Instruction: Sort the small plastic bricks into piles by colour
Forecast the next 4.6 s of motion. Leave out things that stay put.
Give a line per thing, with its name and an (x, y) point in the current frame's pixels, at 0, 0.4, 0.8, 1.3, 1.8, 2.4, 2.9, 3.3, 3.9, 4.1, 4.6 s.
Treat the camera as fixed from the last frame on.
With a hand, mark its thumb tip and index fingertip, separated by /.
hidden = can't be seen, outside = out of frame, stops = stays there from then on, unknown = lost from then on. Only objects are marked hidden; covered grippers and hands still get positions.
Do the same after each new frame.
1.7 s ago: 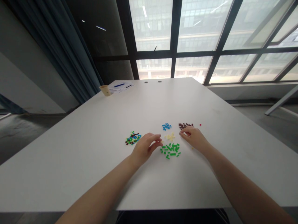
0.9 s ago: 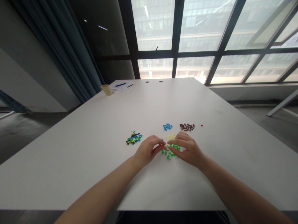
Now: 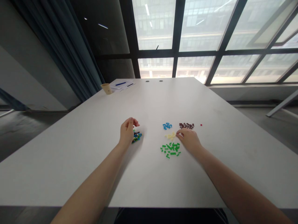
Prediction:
small green brick: hidden hidden hidden hidden (146, 129) (159, 139) (159, 140) (162, 145) (162, 151) (163, 152) hidden
left hand: (132, 118)/(137, 123) (135, 129)/(137, 129) (134, 131)/(135, 132) (133, 129)/(135, 131) (146, 129)/(147, 128) (159, 138)/(161, 138) (160, 141)/(161, 139) (162, 145)/(164, 145) (158, 136)/(158, 133) (158, 136)/(158, 134) (129, 128)/(131, 128)
right hand: (178, 134)/(177, 135) (184, 131)/(182, 132) (183, 132)/(181, 133) (182, 133)/(181, 133) (182, 132)/(180, 133) (180, 135)/(177, 136) (178, 135)/(176, 136) (167, 145)/(164, 143) (165, 154)/(163, 153) (165, 155)/(163, 154) (180, 133)/(179, 136)

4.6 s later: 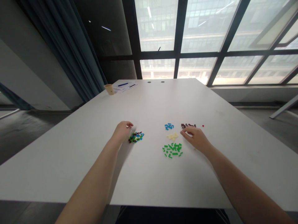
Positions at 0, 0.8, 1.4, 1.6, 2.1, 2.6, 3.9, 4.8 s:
tiny plastic brick: hidden hidden (160, 133) (162, 137) (164, 138) (165, 141) hidden hidden
left hand: (132, 127)/(134, 127) (139, 130)/(140, 131) (159, 134)/(158, 130) (162, 137)/(161, 133) (164, 138)/(163, 134) (166, 142)/(166, 136) (134, 127)/(134, 127) (153, 131)/(155, 132)
right hand: (182, 132)/(181, 135) (182, 132)/(181, 136) (181, 132)/(180, 136) (181, 133)/(180, 136) (180, 133)/(178, 136) (168, 144)/(166, 143) (186, 130)/(183, 131) (183, 132)/(180, 133)

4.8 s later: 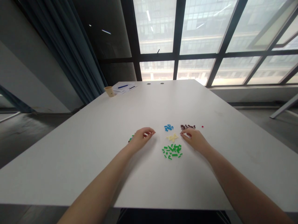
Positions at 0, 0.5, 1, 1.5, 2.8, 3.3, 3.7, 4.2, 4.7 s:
small pale yellow brick: (155, 133) (165, 140) (166, 141) (167, 143) hidden hidden hidden hidden hidden
small green brick: hidden hidden hidden hidden hidden hidden hidden (142, 131) (154, 134)
left hand: (153, 134)/(155, 135) (164, 142)/(165, 138) (166, 144)/(167, 140) (166, 144)/(167, 142) (132, 125)/(133, 124) (134, 134)/(135, 134) (133, 134)/(134, 134) (143, 131)/(142, 131) (153, 134)/(152, 132)
right hand: (183, 134)/(180, 135) (176, 140)/(174, 141) (172, 144)/(169, 143) (170, 145)/(168, 144) (180, 135)/(180, 136) stops

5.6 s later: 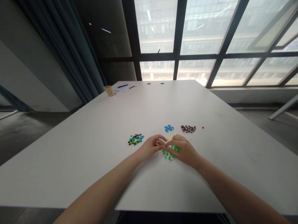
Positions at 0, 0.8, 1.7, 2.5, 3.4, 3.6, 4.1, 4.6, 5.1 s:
small green brick: (165, 147) (166, 158) hidden hidden hidden hidden hidden hidden hidden
small pale yellow brick: hidden hidden hidden (169, 144) (169, 145) (169, 146) (179, 138) hidden hidden
left hand: (167, 147)/(167, 143) (163, 142)/(163, 138) (136, 133)/(137, 134) (168, 143)/(168, 142) (171, 146)/(171, 148) (171, 146)/(172, 148) (161, 135)/(161, 135) (134, 119)/(135, 120) (134, 135)/(135, 134)
right hand: (168, 148)/(167, 148) (169, 158)/(168, 160) (181, 138)/(180, 141) (179, 138)/(179, 141) (173, 147)/(169, 147) (173, 145)/(171, 146) (181, 137)/(179, 138) (186, 132)/(183, 132) (185, 134)/(182, 135)

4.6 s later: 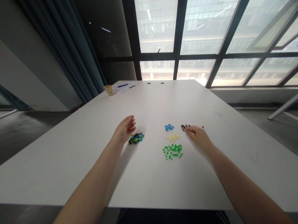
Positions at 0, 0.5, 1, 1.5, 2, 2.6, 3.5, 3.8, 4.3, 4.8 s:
small green brick: hidden hidden hidden hidden (164, 138) (166, 140) (167, 140) (166, 140) (166, 141) (168, 146)
left hand: (135, 118)/(136, 118) (135, 133)/(136, 133) (135, 132)/(135, 132) (148, 130)/(147, 128) (163, 140)/(164, 139) (165, 141)/(166, 140) (166, 141)/(167, 137) (160, 138)/(163, 137) (162, 144)/(169, 142) (165, 146)/(170, 147)
right hand: (187, 131)/(184, 131) (186, 133)/(182, 133) (186, 133)/(182, 134) (185, 133)/(182, 135) (184, 134)/(181, 135) (175, 140)/(172, 137) (173, 140)/(171, 140) (175, 142)/(173, 143) (178, 153)/(176, 154) (178, 142)/(177, 145)

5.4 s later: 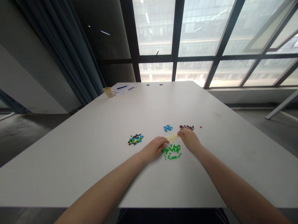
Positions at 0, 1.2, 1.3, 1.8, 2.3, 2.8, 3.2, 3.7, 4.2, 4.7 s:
pile of green bricks: (172, 152) (171, 153) (171, 154) (174, 158) stops
long dark brown brick: hidden hidden hidden hidden hidden hidden (164, 139) (166, 141) (175, 134) (194, 129)
left hand: (165, 145)/(171, 145) (164, 157)/(169, 148) (163, 158)/(168, 150) (165, 155)/(171, 154) (139, 133)/(140, 133) (145, 129)/(146, 131) (164, 142)/(162, 138) (166, 145)/(163, 143) (165, 143)/(162, 138) (153, 131)/(151, 128)
right hand: (178, 133)/(177, 135) (180, 152)/(175, 151) (179, 156)/(175, 150) (178, 165)/(174, 156) (181, 141)/(182, 144) (180, 140)/(181, 143) (174, 142)/(175, 146) (171, 144)/(170, 144) (179, 134)/(176, 135) (196, 129)/(194, 129)

